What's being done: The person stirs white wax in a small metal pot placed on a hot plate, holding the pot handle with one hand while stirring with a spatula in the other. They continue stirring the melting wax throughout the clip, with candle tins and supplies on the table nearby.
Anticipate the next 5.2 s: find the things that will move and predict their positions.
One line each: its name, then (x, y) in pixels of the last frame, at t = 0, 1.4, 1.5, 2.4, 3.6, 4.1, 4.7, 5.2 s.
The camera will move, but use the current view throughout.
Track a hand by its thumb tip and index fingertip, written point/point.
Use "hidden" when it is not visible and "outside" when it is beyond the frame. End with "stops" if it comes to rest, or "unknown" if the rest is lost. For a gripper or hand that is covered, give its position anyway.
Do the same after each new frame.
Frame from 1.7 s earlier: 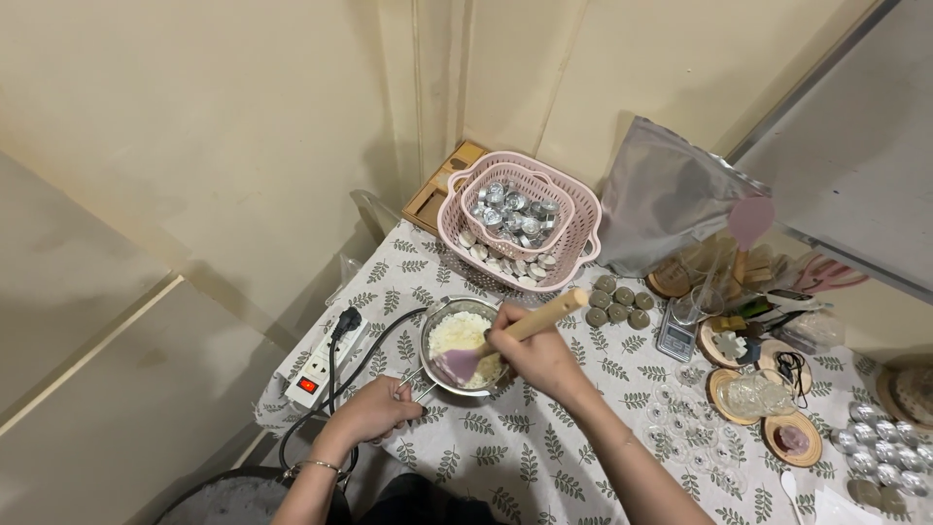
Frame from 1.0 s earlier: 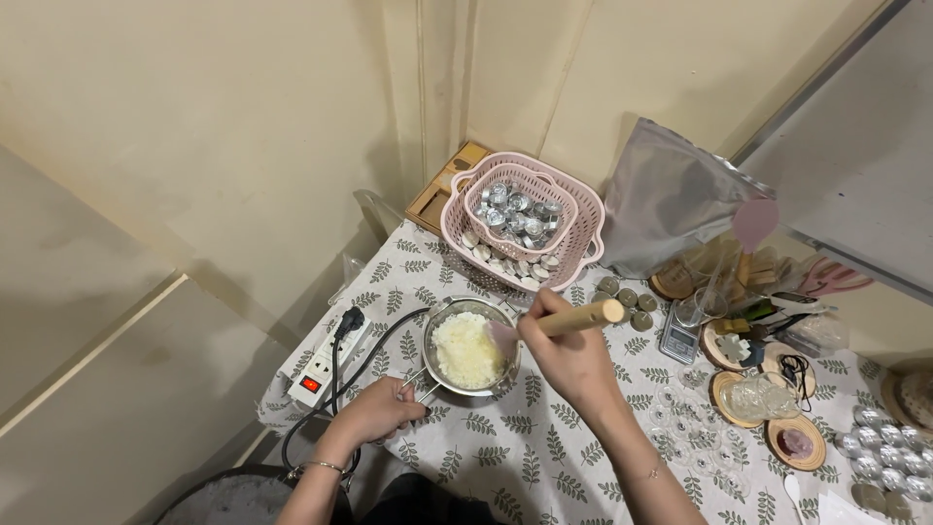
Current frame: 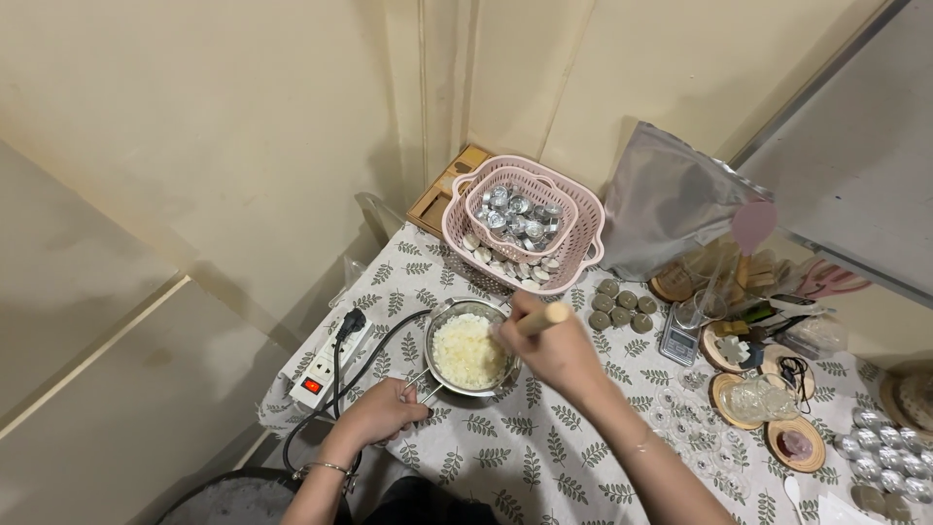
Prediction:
pink silicone spatula with wooden handle: (525, 327) (489, 304) (492, 311) (507, 399) (502, 407) (491, 406) (503, 381) (524, 339)
right hand: (500, 323)/(519, 329) (474, 308)/(490, 311) (479, 313)/(494, 315) (488, 402)/(492, 393) (490, 393)/(493, 393) (481, 385)/(489, 390) (492, 369)/(499, 371) (508, 345)/(501, 349)

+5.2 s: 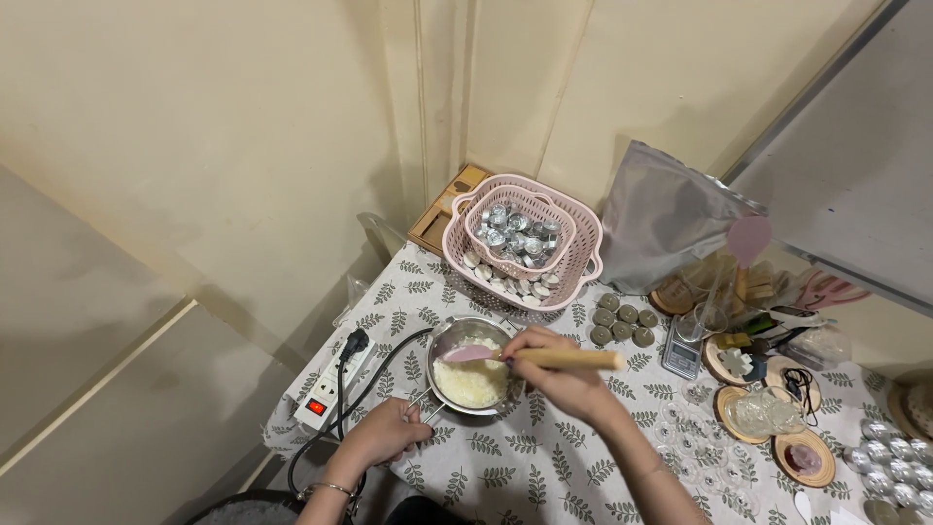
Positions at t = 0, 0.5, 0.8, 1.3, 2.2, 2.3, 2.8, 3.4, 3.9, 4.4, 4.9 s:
pink silicone spatula with wooden handle: (529, 356) (566, 351) (574, 368) (565, 349) (509, 311) (498, 321) (500, 316) (493, 325) (497, 310) (493, 303) (479, 324)
right hand: (514, 363)/(506, 367) (557, 346)/(548, 350) (575, 356)/(566, 363) (545, 343)/(542, 353) (498, 321)/(497, 328) (488, 328)/(493, 334) (488, 329)/(498, 334) (481, 334)/(484, 333) (483, 323)/(489, 329) (481, 315)/(488, 320) (467, 336)/(477, 335)

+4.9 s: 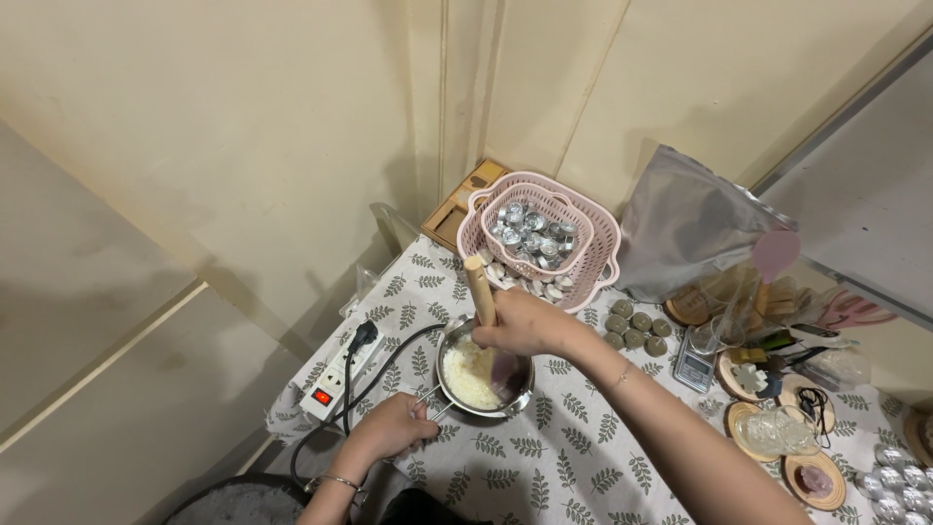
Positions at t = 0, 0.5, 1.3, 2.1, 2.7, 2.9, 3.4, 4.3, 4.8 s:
pink silicone spatula with wooden handle: (491, 327) (535, 306) (551, 365) (538, 364) (529, 365) (539, 369) (525, 373) (546, 378) (548, 379)
right hand: (479, 338)/(488, 337) (515, 318)/(514, 326) (527, 354)/(521, 363) (514, 360)/(515, 368) (507, 358)/(513, 367) (516, 358)/(519, 368) (512, 361)/(513, 370) (524, 369)/(521, 375) (527, 371)/(526, 374)

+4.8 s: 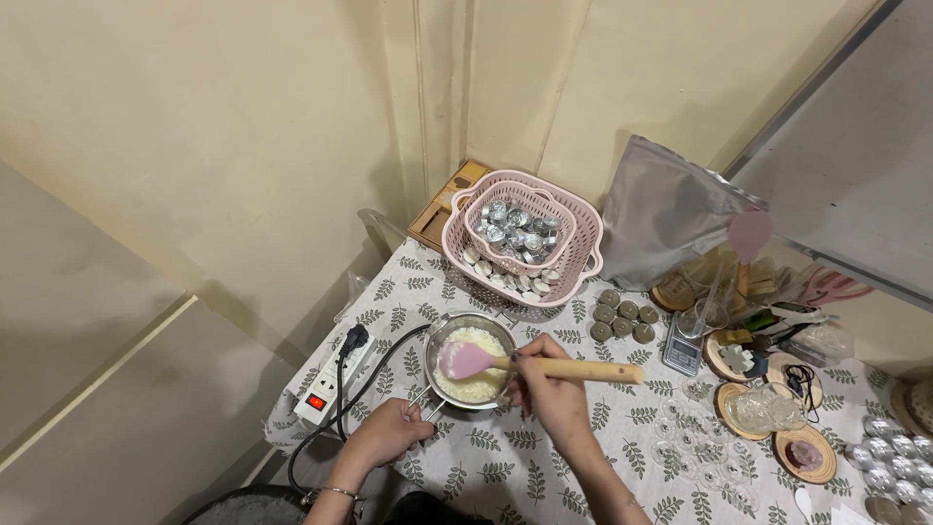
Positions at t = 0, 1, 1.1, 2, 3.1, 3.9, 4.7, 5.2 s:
pink silicone spatula with wooden handle: (538, 366) (521, 367) (537, 366) (545, 381) (527, 363) (516, 342) (543, 340) (526, 347)
right hand: (517, 359)/(517, 362) (504, 361)/(504, 365) (510, 361)/(512, 366) (520, 375)/(517, 376) (516, 366)/(509, 359) (496, 351)/(490, 358) (517, 349)/(511, 358) (509, 353)/(501, 359)

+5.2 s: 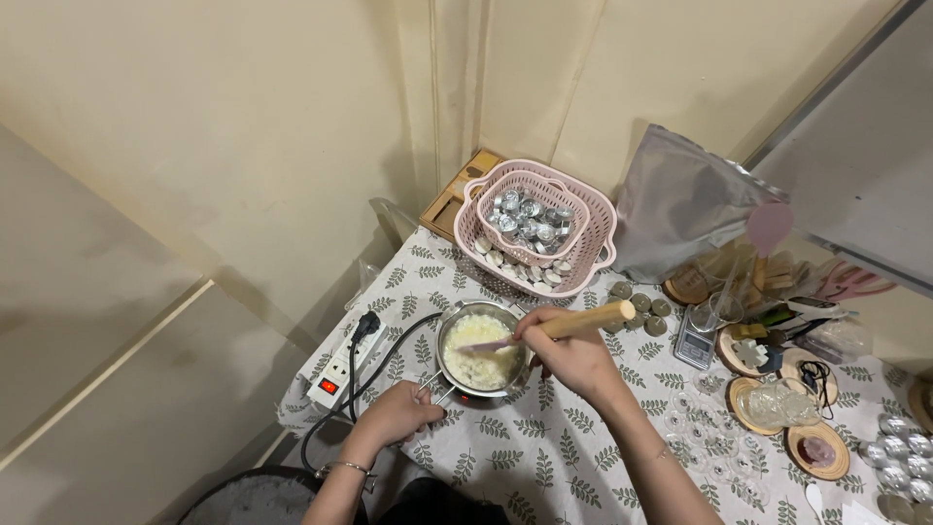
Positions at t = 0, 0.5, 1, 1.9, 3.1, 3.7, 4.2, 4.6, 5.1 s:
pink silicone spatula with wooden handle: (542, 331) (550, 341) (566, 344) (571, 341) (570, 330) (544, 334) (536, 333) stops
right hand: (526, 337)/(517, 343) (525, 351)/(522, 355) (538, 337)/(541, 348) (542, 329)/(543, 346) (540, 322)/(540, 337) (523, 331)/(525, 338) (520, 340)/(520, 340) (523, 328)/(517, 329) (515, 329)/(508, 332)

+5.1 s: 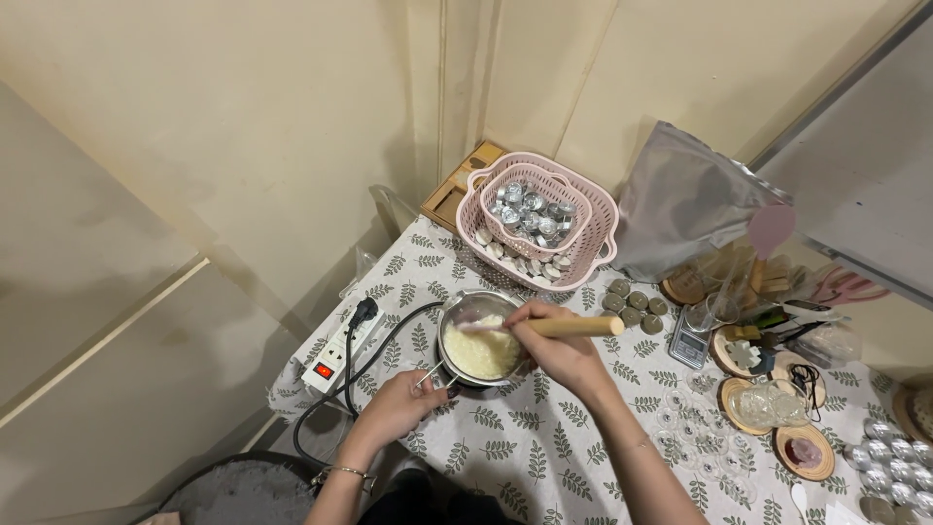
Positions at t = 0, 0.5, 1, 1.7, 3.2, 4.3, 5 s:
pink silicone spatula with wooden handle: (538, 327) (539, 322) (542, 331) (584, 330) (540, 337) (586, 351) (571, 369)
right hand: (519, 325)/(511, 327) (520, 322)/(512, 325) (520, 337)/(516, 345) (566, 323)/(550, 330) (521, 335)/(511, 341) (574, 345)/(561, 345) (562, 365)/(546, 360)

